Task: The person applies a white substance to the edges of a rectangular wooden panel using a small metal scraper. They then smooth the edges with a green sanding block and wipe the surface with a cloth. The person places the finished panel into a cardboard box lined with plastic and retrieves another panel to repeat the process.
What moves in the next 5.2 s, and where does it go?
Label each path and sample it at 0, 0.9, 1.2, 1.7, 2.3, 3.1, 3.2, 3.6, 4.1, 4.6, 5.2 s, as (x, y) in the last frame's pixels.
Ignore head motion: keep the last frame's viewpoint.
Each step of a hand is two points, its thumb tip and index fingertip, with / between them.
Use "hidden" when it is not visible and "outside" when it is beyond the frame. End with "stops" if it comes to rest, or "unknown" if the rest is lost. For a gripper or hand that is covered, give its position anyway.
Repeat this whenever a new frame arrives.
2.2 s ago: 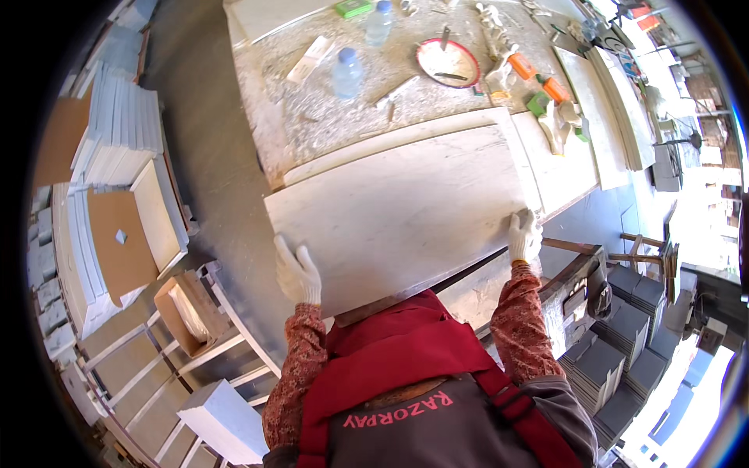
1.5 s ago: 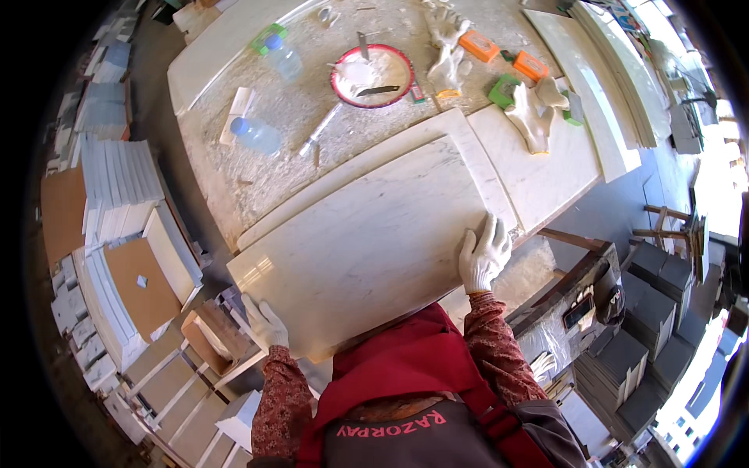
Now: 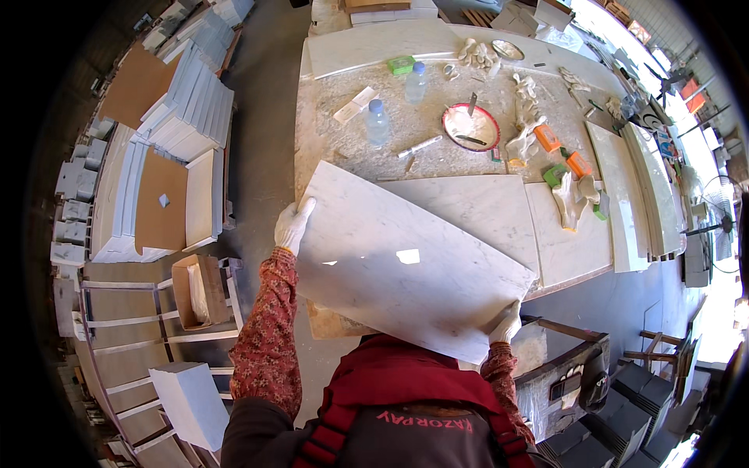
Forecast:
white marble-patterned rectangular panel: (407, 263) (495, 243) (501, 233) (491, 222) (482, 229) (479, 220) stops
small metal scraper blade: (472, 140) (472, 140) (472, 140) (472, 140) (472, 140) (458, 143) (461, 143) (461, 150) stops
red-rimmed bowl of white filler: (470, 128) (470, 128) (470, 128) (466, 135) (452, 142) (452, 133) stops
left hand: (312, 200)/(307, 215) (435, 174)/(428, 198) (439, 177)/(434, 190) (448, 175)/(441, 188) (435, 189)/(429, 201) (441, 181)/(432, 184) stops
right hand: (519, 300)/(508, 300) (583, 298)/(572, 298) (584, 222)/(585, 220) (489, 127)/(486, 121) (477, 132)/(472, 124) (472, 147)/(471, 144) (475, 145)/(473, 143) (469, 148)/(468, 149) (480, 151)/(477, 151) stops

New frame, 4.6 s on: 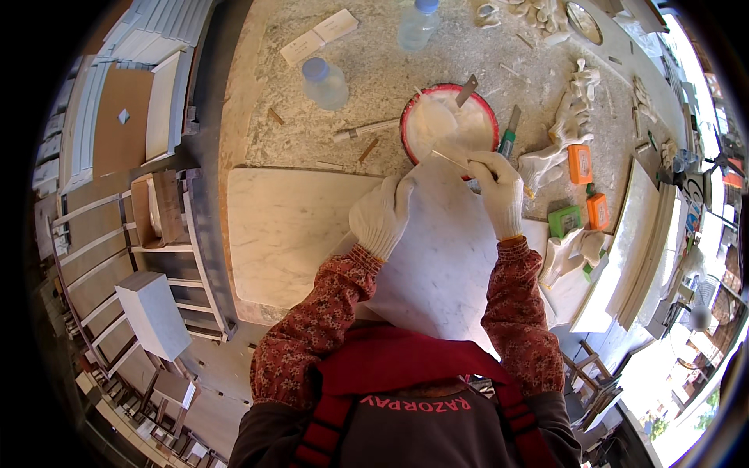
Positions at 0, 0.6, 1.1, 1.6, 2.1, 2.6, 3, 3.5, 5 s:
white marble-patterned rectangular panel: (435, 257) (435, 257) (436, 257) (430, 257) (434, 254) (434, 254) (434, 255) (429, 257) (451, 269)
small metal scraper blade: (452, 160) (456, 154) (462, 151) (464, 152) (467, 154) (465, 152) (463, 151) hidden (537, 318)
left hand: (410, 183)/(402, 187) (407, 182)/(400, 190) (409, 182)/(400, 187) (410, 181)/(399, 195) (409, 181)/(400, 188) (409, 182)/(400, 190) (410, 181)/(400, 193) (412, 182)/(400, 189) (411, 163)/(399, 169)
right hand: (478, 164)/(475, 158) (479, 161)/(476, 155) (480, 150)/(483, 146) (439, 122)/(455, 115) (465, 180)/(470, 166) (461, 177)/(468, 164) (463, 174)/(470, 161) (443, 104)/(453, 96) (533, 323)/(528, 320)

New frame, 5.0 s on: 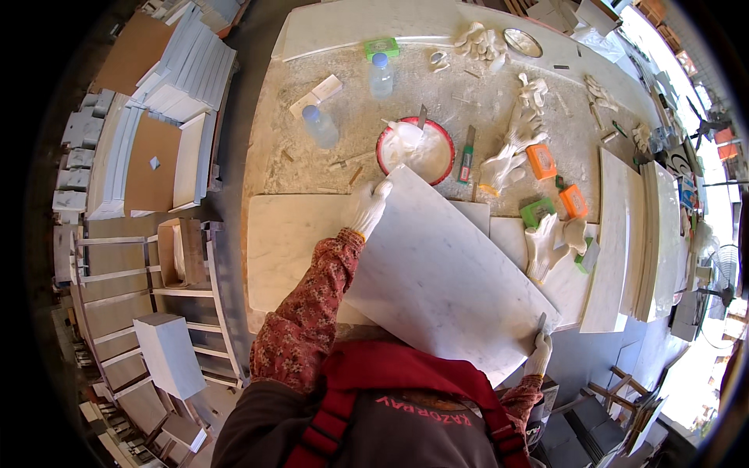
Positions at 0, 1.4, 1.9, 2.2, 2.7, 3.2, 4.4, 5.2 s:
white marble-patterned rectangular panel: (442, 278) (362, 349) (355, 342) (353, 340) (353, 331) (342, 338) (342, 341) (348, 334)
small metal scraper blade: (542, 323) hidden (441, 192) (415, 164) (422, 165) (337, 274) (350, 257) hidden
left hand: (389, 181)/(383, 192) (295, 303)/(298, 298) (294, 312)/(298, 309) (299, 318)/(299, 316) (305, 312)/(301, 310) (313, 315)/(301, 311) stops
right hand: (541, 333)/(536, 331) (555, 333)/(547, 331) (459, 195)/(455, 192) (427, 158)/(431, 158) (436, 162)/(434, 161) (364, 272)/(354, 264) (376, 254)/(367, 254) (432, 153)/(436, 145)

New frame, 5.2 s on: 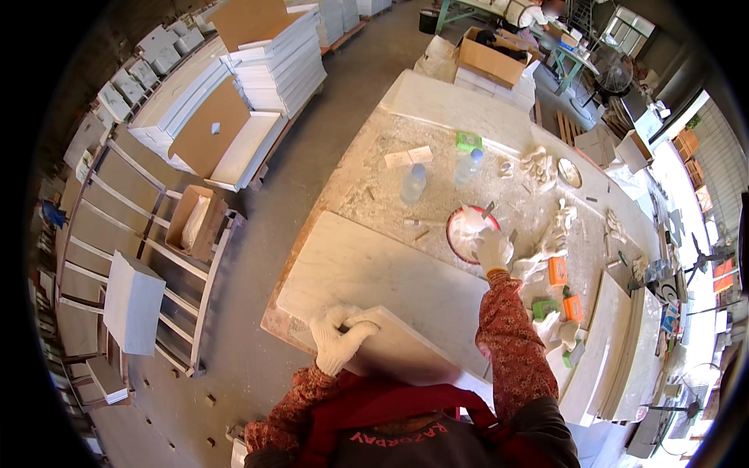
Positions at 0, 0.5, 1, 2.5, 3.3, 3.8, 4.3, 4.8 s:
small translucent glue bottle: (570, 333) (570, 333) (570, 333) (453, 285) stops
right hand: (478, 240)/(482, 235) (470, 220)/(486, 216) (466, 254)/(466, 243) (437, 305)/(435, 289) (437, 302)/(437, 287) unknown

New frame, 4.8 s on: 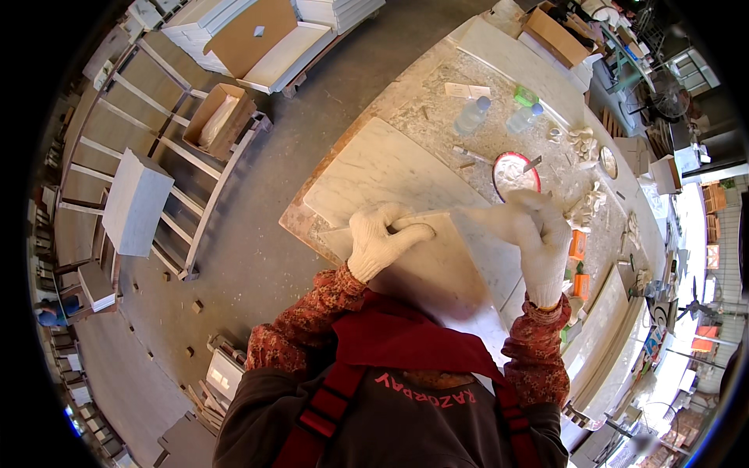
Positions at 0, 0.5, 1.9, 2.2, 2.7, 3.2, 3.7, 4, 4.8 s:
white marble-patterned rectangular panel: (433, 269) (436, 265) (408, 252) (414, 293) (418, 247) (434, 239) (436, 236) (436, 235) (426, 242)
small metal scraper blade: hidden hidden hidden hidden (552, 216) (532, 198) (520, 188) (517, 189) (617, 271)
small translucent glue bottle: (496, 220) (578, 308) stops
left hand: (421, 232)/(404, 229) (430, 226)/(408, 227) (414, 216)/(389, 225) (455, 229)/(416, 220) (465, 223)/(426, 201) (462, 220)/(423, 193) (466, 224)/(421, 197) (466, 224)/(423, 196) (451, 221)/(412, 197)
right hand: (517, 212)/(514, 197) (522, 175)/(519, 180) (485, 264)/(491, 263) (504, 286)/(503, 276) (464, 283)/(462, 278) (520, 201)/(523, 205) (516, 193)/(519, 198) (513, 192)/(514, 197) (564, 268)/(561, 260)

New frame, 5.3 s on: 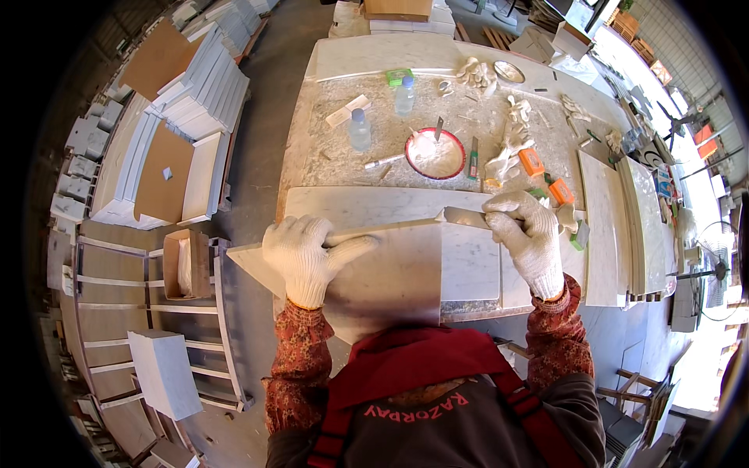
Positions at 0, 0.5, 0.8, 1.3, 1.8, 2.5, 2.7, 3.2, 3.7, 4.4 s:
white marble-patterned rectangular panel: (360, 276) (359, 277) (361, 277) (356, 282) (358, 281) (354, 261) (362, 275) (368, 293) (358, 277) (358, 281)
small metal scraper blade: (466, 218) (466, 211) (468, 210) (453, 189) (443, 172) hidden hidden hidden hidden hidden
small translucent glue bottle: (568, 216) (568, 216) (568, 216) hidden hidden hidden hidden hidden (500, 207) (496, 219)
left hand: (369, 239)/(322, 251) (369, 242)/(323, 250) (370, 242)/(324, 250) (379, 242)/(329, 247) (382, 240)/(336, 243) (359, 233)/(338, 234) (366, 233)/(346, 229) (393, 238)/(345, 230) (376, 239)/(330, 243) (372, 242)/(323, 252)
right hand: (489, 219)/(487, 209) (491, 216)/(487, 208) (490, 215)/(487, 206) (495, 179)/(488, 181) (460, 169)/(462, 166) (434, 147)/(441, 137) (440, 143)/(449, 142) (488, 141)/(474, 132) (507, 194)/(495, 183) (499, 207)/(494, 194)

